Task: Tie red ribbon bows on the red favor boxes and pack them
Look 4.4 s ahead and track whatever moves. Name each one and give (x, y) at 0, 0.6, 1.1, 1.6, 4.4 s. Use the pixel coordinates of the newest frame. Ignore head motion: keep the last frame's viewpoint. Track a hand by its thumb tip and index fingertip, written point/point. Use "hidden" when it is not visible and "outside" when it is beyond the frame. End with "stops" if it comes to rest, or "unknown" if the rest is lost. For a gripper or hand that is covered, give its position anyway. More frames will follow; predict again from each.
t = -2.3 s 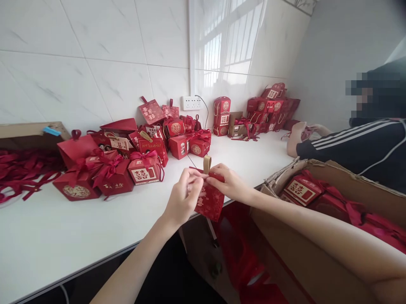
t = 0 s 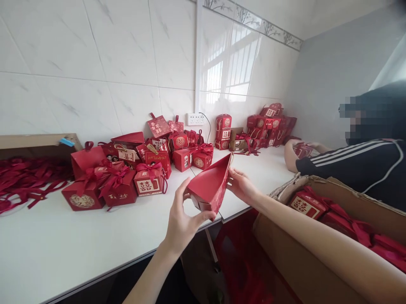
red floral tapered favor box with gold tab: (211, 186) (229, 202) (366, 201) (382, 219) hidden
left hand: (210, 208)/(189, 180) (210, 194)/(203, 194) (310, 203)/(306, 194) (316, 214)/(309, 201) (174, 207)/(171, 215)
right hand: (226, 168)/(228, 174) (235, 179)/(232, 185) (391, 173)/(380, 178) outside (165, 172)/(171, 176)

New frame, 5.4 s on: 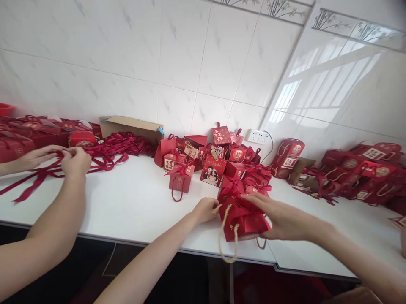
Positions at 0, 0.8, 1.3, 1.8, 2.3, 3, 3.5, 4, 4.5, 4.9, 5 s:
red bow-tied favor box with gold rope handle: (244, 216) (252, 227) (257, 227) (264, 230) (256, 229) stops
left hand: (225, 205)/(222, 204) (234, 216)/(235, 210) (230, 203)/(228, 211) (257, 220)/(254, 225) (257, 211)/(257, 213) (255, 211)/(251, 213) (258, 212)/(252, 214) (260, 211)/(255, 211) (246, 203)/(237, 211) stops
right hand: (260, 228)/(240, 194) (272, 236)/(258, 200) (275, 209)/(282, 226) (260, 237)/(260, 219) (269, 230)/(262, 232) (266, 222)/(288, 240) (275, 233)/(291, 244) (261, 200)/(276, 220) (262, 210)/(269, 220) (270, 216)/(274, 223) (270, 217)/(277, 224)

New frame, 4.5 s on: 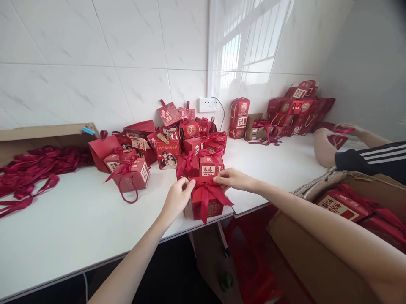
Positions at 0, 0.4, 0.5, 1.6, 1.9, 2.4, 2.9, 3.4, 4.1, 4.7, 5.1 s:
red bow-tied favor box with gold rope handle: (207, 200) (208, 200) (207, 200) (207, 191) (214, 185) (283, 198) (342, 208) (378, 210) outside hidden hidden
left hand: (195, 180)/(189, 191) (192, 182)/(188, 192) (192, 182)/(188, 193) (192, 201)/(184, 209) (189, 230)/(180, 233) (263, 211)/(269, 214) (352, 266)/(387, 285) (282, 175)/(280, 176) (333, 251)/(348, 251) (336, 251)/(346, 248) (337, 251)/(346, 248)
right hand: (209, 181)/(219, 186) (215, 184)/(223, 187) (215, 185)/(226, 186) (217, 204)/(206, 166) (228, 200)/(216, 163) (285, 221)/(303, 171) (330, 241)/outside outside/(404, 181) unknown

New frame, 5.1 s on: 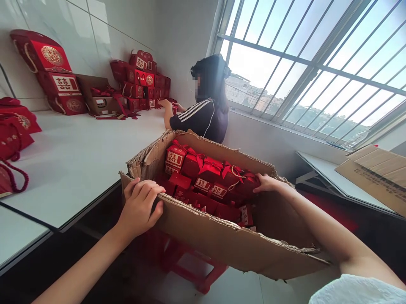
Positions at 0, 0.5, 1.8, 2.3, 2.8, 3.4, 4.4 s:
left hand: (160, 199)/(164, 192) (159, 200)/(165, 193) (162, 205)/(167, 196) (164, 211)/(164, 188) unknown

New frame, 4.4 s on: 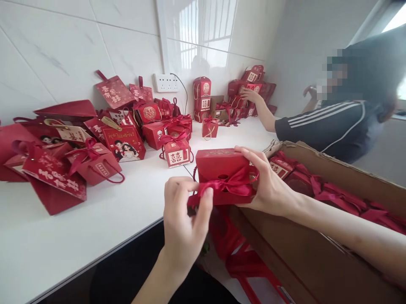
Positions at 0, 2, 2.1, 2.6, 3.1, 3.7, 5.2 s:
red bow-tied favor box with gold lettering and round emblem: (224, 178) (331, 180) (330, 176) (348, 186) (337, 172) (299, 152) (290, 152)
left hand: (207, 192)/(204, 195) (349, 278)/(388, 291) (303, 203)/(313, 198) (347, 219)/(386, 228) (291, 212)/(295, 206) (290, 220)/(295, 209) (280, 219)/(292, 206)
right hand: (228, 199)/(241, 150) (353, 186)/(349, 159) (331, 199)/(381, 150) (333, 214)/outside (375, 165)/(349, 168) (298, 153)/(318, 139) (285, 166)/(284, 165)

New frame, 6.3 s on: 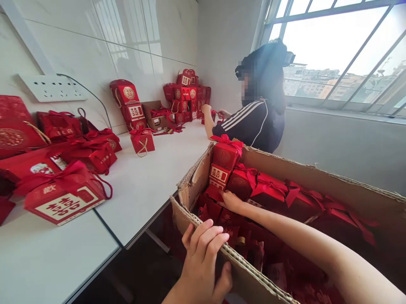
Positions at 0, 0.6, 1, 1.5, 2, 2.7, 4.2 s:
red bow-tied favor box with cream double-happiness label: (65, 197) (65, 197) (71, 201) outside outside outside outside
left hand: (222, 257)/(227, 236) (56, 270)/(18, 254) outside outside unknown
right hand: (219, 202)/(218, 193) (125, 191)/(131, 187) (66, 210)/(51, 174) outside unknown

